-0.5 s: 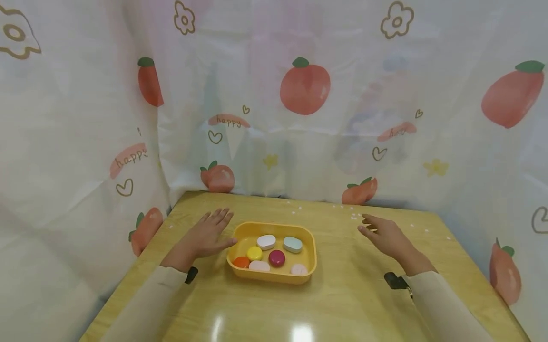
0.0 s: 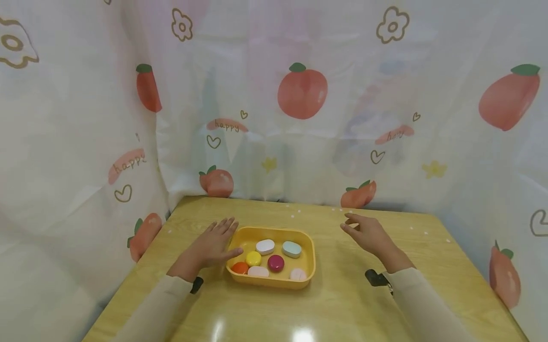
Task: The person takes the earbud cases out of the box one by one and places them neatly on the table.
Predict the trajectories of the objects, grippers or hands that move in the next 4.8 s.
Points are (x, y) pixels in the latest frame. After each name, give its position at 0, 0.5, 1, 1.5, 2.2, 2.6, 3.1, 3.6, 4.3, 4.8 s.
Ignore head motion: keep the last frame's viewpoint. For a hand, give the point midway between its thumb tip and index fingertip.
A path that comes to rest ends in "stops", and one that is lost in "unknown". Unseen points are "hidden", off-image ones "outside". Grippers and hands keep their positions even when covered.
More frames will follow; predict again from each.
right hand: (351, 219) (334, 227) (316, 226) (305, 229) (296, 235) (296, 240) (298, 252) (296, 252) stops

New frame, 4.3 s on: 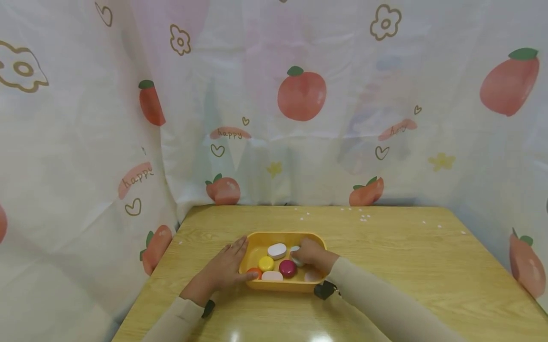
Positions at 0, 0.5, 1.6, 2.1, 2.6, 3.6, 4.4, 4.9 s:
light blue earbud case: (295, 254) (294, 253) (304, 250) (317, 247) (336, 240) (357, 242) (358, 245) (360, 246)
right hand: (304, 254) (301, 253) (310, 248) (321, 244) (340, 237) (363, 240) (365, 242) (367, 244)

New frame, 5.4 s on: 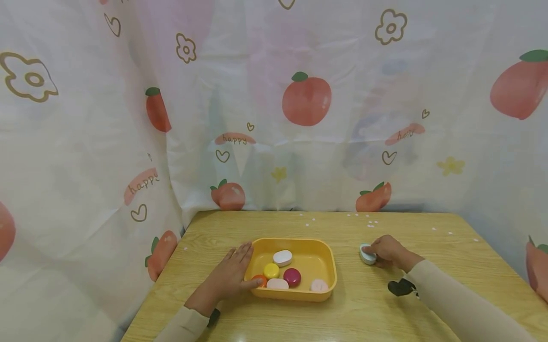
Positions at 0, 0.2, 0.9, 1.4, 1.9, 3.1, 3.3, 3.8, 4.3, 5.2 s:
right hand: (375, 252) (375, 252) (379, 247) (371, 237) (350, 234) (320, 243) (316, 245) (308, 253) (303, 262) (298, 273)

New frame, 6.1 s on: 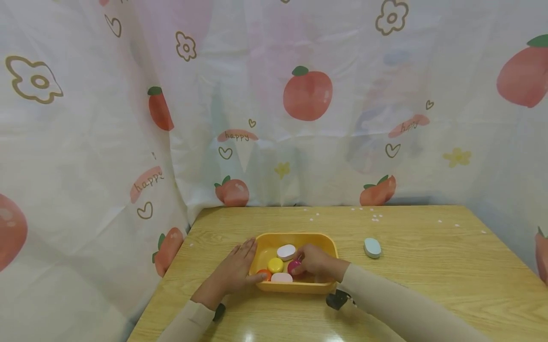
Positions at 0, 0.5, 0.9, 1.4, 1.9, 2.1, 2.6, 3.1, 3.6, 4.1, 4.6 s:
magenta earbud case: (295, 268) (295, 266) (298, 263) (306, 256) (317, 249) (322, 246) (339, 243) (355, 238) (371, 240) (377, 241) (390, 241)
right hand: (302, 267) (302, 263) (305, 260) (313, 253) (324, 247) (328, 243) (345, 240) (362, 236) (377, 237) (384, 239) (397, 239)

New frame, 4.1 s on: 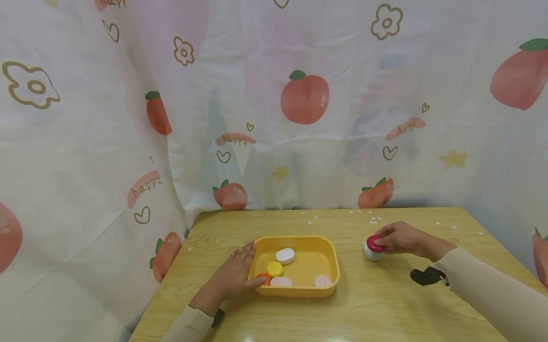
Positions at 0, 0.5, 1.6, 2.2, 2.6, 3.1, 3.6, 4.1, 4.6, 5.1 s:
magenta earbud case: (376, 243) (389, 243) (394, 249) stops
right hand: (383, 241) (396, 241) (401, 246) (402, 246) (403, 247) (403, 248) (404, 246) (404, 240) (390, 238) (368, 234)

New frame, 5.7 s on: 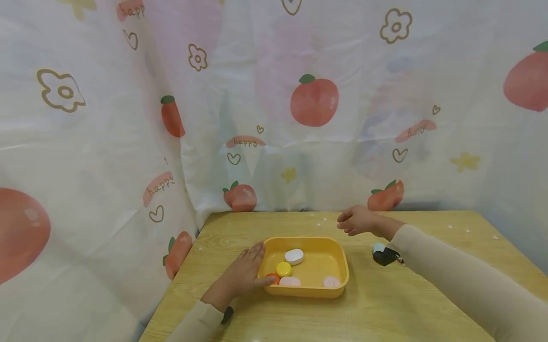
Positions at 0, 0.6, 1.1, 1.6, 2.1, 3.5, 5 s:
right hand: (347, 224) (321, 229) (313, 237) (310, 244) (306, 250) (303, 259) (303, 261)

